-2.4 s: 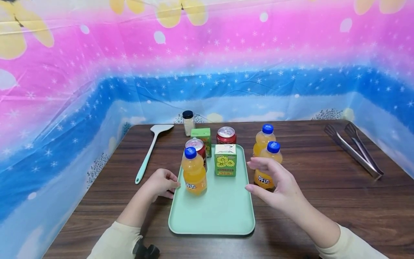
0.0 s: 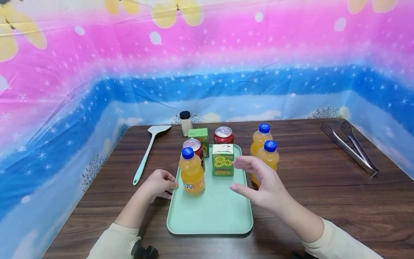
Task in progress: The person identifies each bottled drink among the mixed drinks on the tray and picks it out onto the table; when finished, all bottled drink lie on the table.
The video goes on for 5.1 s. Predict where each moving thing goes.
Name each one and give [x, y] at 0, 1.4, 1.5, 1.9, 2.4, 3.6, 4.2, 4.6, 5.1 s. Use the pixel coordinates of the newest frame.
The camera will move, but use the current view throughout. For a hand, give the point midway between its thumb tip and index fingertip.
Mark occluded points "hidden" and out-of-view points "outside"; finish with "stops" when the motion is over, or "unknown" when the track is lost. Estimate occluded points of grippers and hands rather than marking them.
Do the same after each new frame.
right hand: [229, 170] [218, 172] [218, 172] [217, 171] [216, 170] [212, 169] [209, 169] stops

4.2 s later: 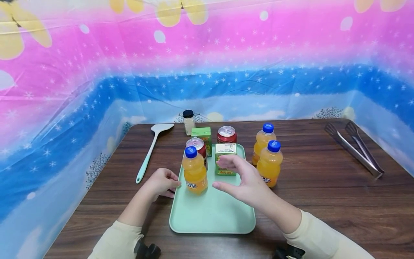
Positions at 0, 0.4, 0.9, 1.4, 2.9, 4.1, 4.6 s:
right hand: [212, 168] [210, 168] [209, 168] [208, 168] [204, 164] [201, 163] [201, 162]

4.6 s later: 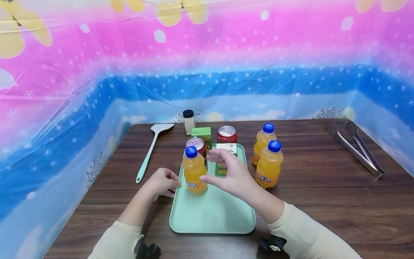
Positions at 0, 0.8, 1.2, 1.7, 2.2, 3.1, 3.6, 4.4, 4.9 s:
right hand: [201, 162] [200, 161] [199, 160] [198, 160] [197, 161] [194, 159] [193, 159] [191, 159] [189, 160]

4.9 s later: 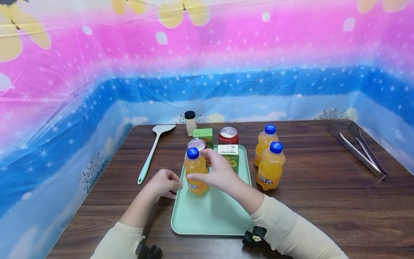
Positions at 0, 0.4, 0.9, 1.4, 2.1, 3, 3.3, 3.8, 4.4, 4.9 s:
orange soda bottle with blue cap: [196, 172] [196, 172] [196, 172] [196, 172] [196, 173] [198, 174] [199, 175] [201, 175] [203, 175] [208, 177]
right hand: [191, 161] [189, 162] [190, 163] [189, 162] [189, 163] [191, 163] [192, 164] [194, 164] [197, 164] [202, 165]

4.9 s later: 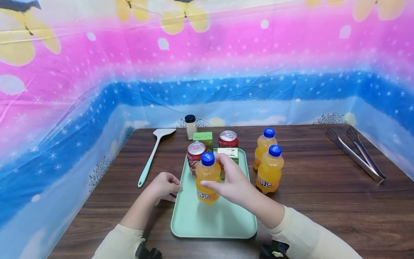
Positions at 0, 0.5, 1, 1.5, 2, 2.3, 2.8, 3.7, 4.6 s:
orange soda bottle with blue cap: [208, 179] [213, 180] [218, 181] [224, 182] [228, 183] [231, 184] [239, 185] [254, 189] [269, 195]
right hand: [202, 168] [207, 169] [211, 170] [216, 170] [221, 172] [224, 172] [231, 174] [247, 177] [260, 182]

